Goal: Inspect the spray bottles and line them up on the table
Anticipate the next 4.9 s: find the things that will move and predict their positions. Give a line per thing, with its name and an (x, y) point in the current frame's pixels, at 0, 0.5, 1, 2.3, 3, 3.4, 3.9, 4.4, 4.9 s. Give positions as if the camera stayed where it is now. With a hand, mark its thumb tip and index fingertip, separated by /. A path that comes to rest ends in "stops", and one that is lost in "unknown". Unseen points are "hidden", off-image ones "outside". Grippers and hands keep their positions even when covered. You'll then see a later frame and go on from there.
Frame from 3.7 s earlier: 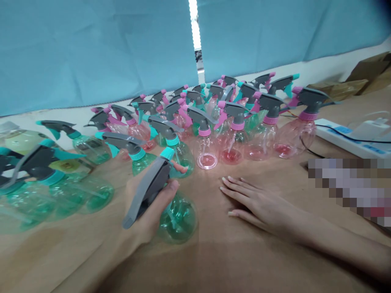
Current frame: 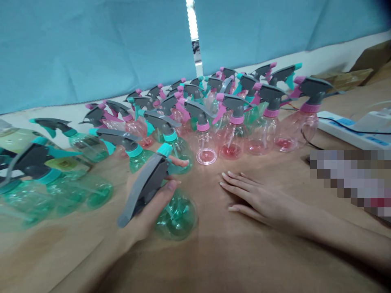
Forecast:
green spray bottle with grey trigger head: (168, 201) (168, 202) (167, 204) (163, 211) (164, 210) (166, 209) (169, 208) (132, 228) (107, 201)
right hand: (231, 208)/(221, 184) (232, 207)/(219, 184) (233, 208)/(221, 185) (234, 208)/(222, 185) (234, 209)/(222, 186) (232, 209)/(222, 184) (231, 211)/(220, 183) (229, 202)/(222, 190) (151, 183)/(159, 173)

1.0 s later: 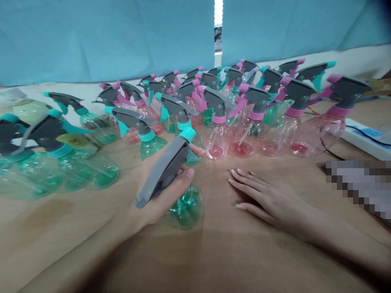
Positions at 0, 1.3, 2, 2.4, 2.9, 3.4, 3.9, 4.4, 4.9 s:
green spray bottle with grey trigger head: (179, 190) (175, 197) (176, 196) (177, 195) (179, 195) (139, 210) (115, 181) (117, 172) (113, 168)
green spray bottle with grey trigger head: (150, 145) (150, 145) (150, 145) (150, 145) (150, 145) (150, 145) (150, 145) (150, 145) (152, 165)
left hand: (194, 167)/(196, 153) (191, 175)/(195, 176) (196, 172)/(204, 160) (195, 169)/(206, 157) (196, 195)/(190, 169) (151, 221)/(136, 196) (120, 190)/(110, 171) (125, 178)/(106, 160) (120, 172)/(100, 153)
right hand: (239, 205)/(228, 180) (240, 205)/(229, 181) (240, 205)/(229, 182) (238, 206)/(229, 180) (237, 207)/(228, 179) (236, 198)/(229, 186) (165, 167)/(171, 159) (134, 142)/(140, 106) (128, 150)/(152, 153)

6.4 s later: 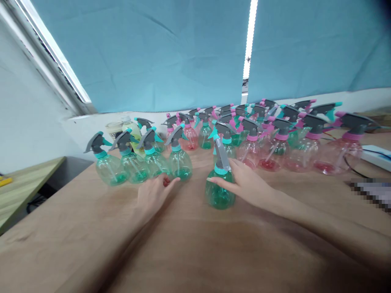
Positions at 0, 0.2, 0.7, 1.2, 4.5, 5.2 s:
green spray bottle with grey trigger head: (221, 180) (220, 181) (219, 180) (259, 199) (257, 199) (244, 189)
left hand: (177, 178)/(169, 188) (181, 176)/(172, 185) (185, 174)/(176, 185) (273, 183)/(258, 159) (226, 153)/(221, 154) (278, 170)/(256, 150)
right hand: (211, 179)/(222, 175) (211, 178)/(220, 173) (211, 178)/(220, 171) (254, 199)/(254, 182) (370, 169)/outside (255, 228)/(246, 169)

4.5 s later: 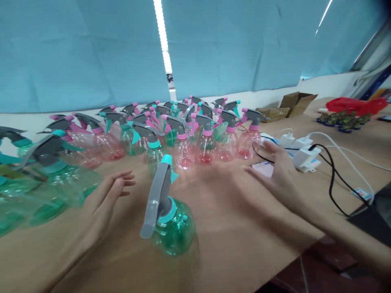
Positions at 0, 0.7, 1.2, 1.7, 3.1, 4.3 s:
green spray bottle with grey trigger head: (170, 220) (153, 214) (144, 204) (134, 209) hidden (134, 210)
left hand: (122, 176)/(131, 174) (166, 193)/(158, 166) unknown
right hand: (247, 167)/(264, 140) (136, 284)/(139, 196) (142, 248)/(145, 184) (177, 211)/(166, 200) (180, 212)/(170, 202) (180, 213)/(168, 201)

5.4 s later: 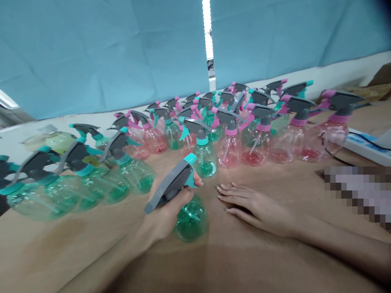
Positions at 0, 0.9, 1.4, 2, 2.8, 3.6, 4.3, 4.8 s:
left hand: (193, 188)/(198, 184) (197, 186)/(201, 171) (198, 187)/(207, 173) (194, 188)/(201, 182) (198, 188)/(206, 176) unknown

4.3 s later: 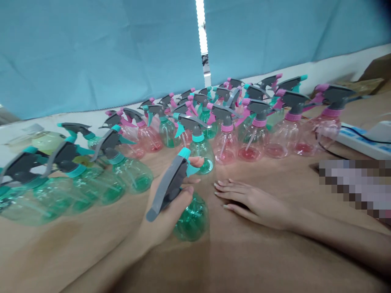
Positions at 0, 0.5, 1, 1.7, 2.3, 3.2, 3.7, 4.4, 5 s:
green spray bottle with grey trigger head: (186, 205) (185, 207) (184, 209) (184, 208) (184, 206) (184, 207) (183, 209) (184, 207) (182, 216)
left hand: (196, 187)/(199, 161) (194, 187)/(200, 169) (195, 191)/(203, 183) (194, 189)/(199, 181) (193, 184)/(202, 170) (193, 188)/(202, 178) (191, 191)/(199, 177) (191, 184)/(199, 176) (196, 188)/(186, 159)
right hand: (227, 209)/(213, 195) (227, 209)/(213, 196) (228, 209)/(214, 196) (228, 209)/(214, 196) (228, 210)/(214, 196) (228, 209)/(214, 196) (228, 209)/(213, 196) (228, 210)/(215, 200) (171, 239)/(175, 194)

